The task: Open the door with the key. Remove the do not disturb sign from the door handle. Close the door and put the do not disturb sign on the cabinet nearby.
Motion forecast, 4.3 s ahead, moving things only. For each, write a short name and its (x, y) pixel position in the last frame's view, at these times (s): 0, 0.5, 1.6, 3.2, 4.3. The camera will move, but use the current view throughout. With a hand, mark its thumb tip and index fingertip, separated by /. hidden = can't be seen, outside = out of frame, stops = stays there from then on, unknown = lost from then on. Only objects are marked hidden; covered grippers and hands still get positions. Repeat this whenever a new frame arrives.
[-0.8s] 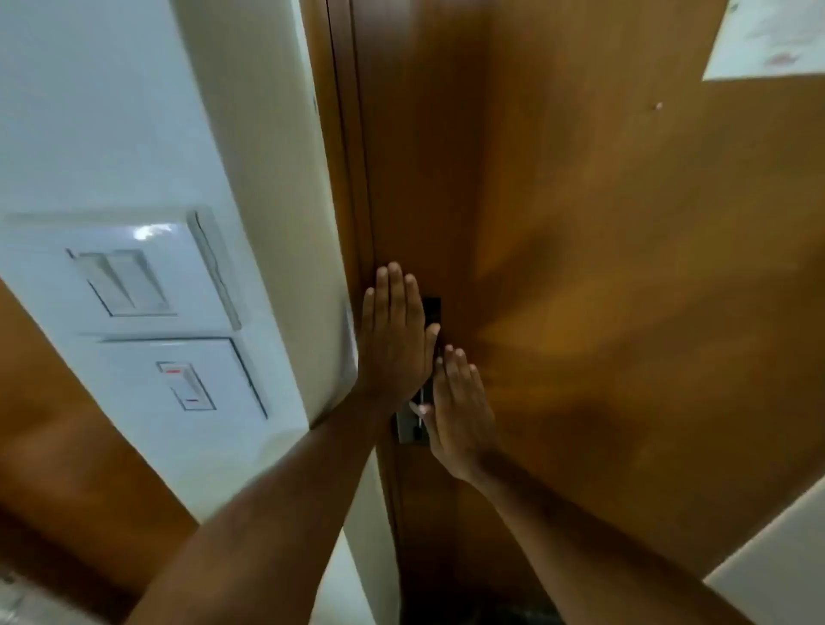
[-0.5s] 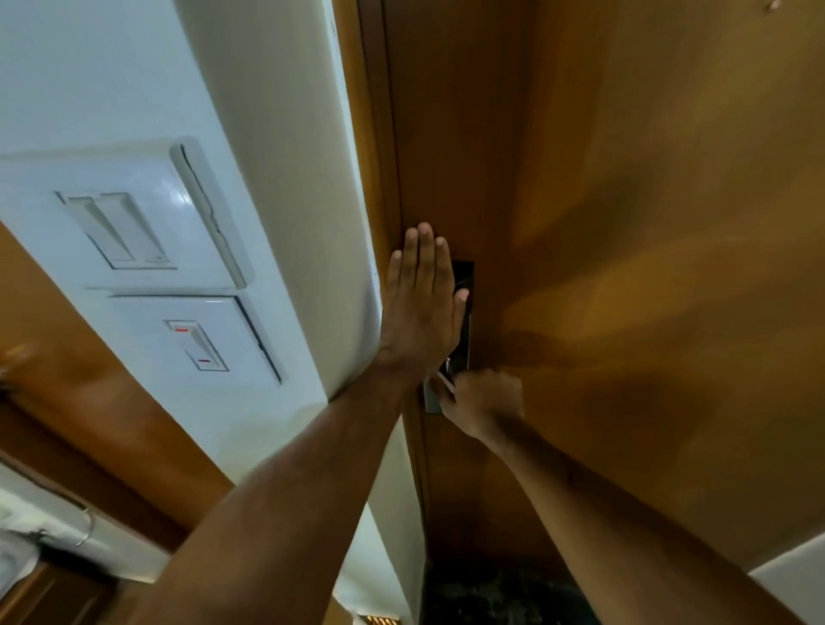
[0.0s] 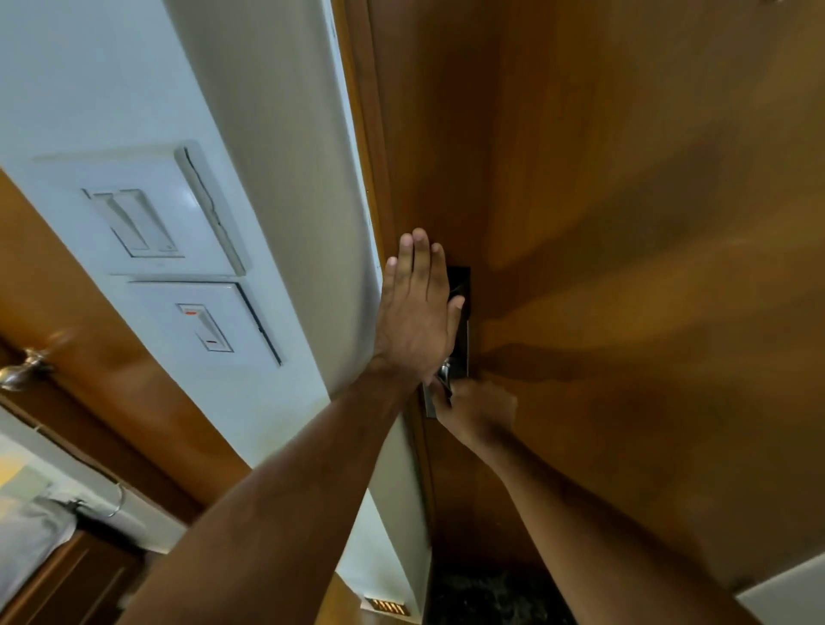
brown wooden door: (599, 283) (665, 329) hidden hidden (651, 342)
white do not disturb sign: hidden hidden outside outside (285, 412)
left hand: (458, 294)/(429, 246) (444, 402)/(420, 333) outside outside (251, 392)/(263, 374)
right hand: (428, 381)/(461, 413) (433, 471)/(477, 507) unknown

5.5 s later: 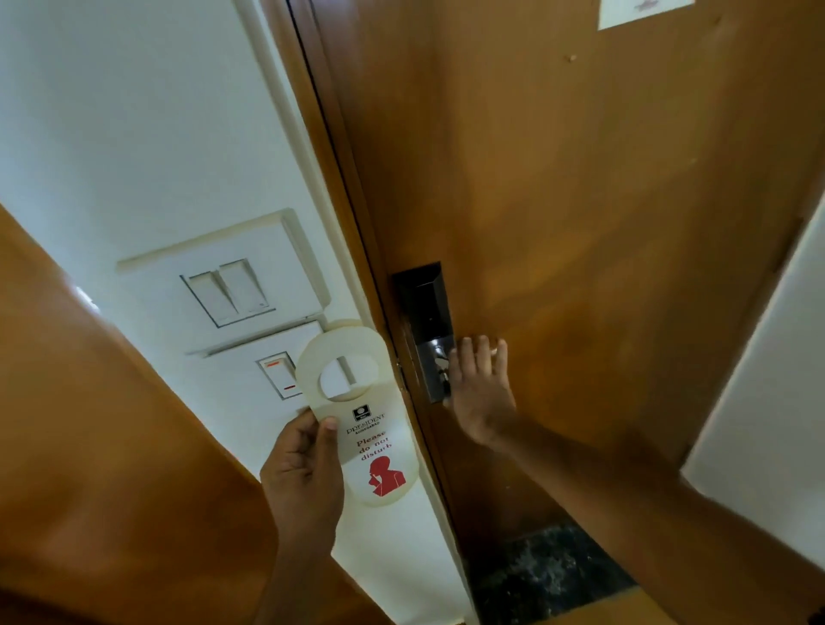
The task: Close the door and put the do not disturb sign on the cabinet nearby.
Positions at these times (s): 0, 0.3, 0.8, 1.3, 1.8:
brown wooden door: (567, 245) (579, 267) stops
white do not disturb sign: (361, 417) (425, 431) outside outside outside
left hand: (328, 421)/(330, 408) (393, 441)/(400, 451) outside outside outside
right hand: (448, 399)/(456, 353) (461, 582)/(531, 485) outside unknown

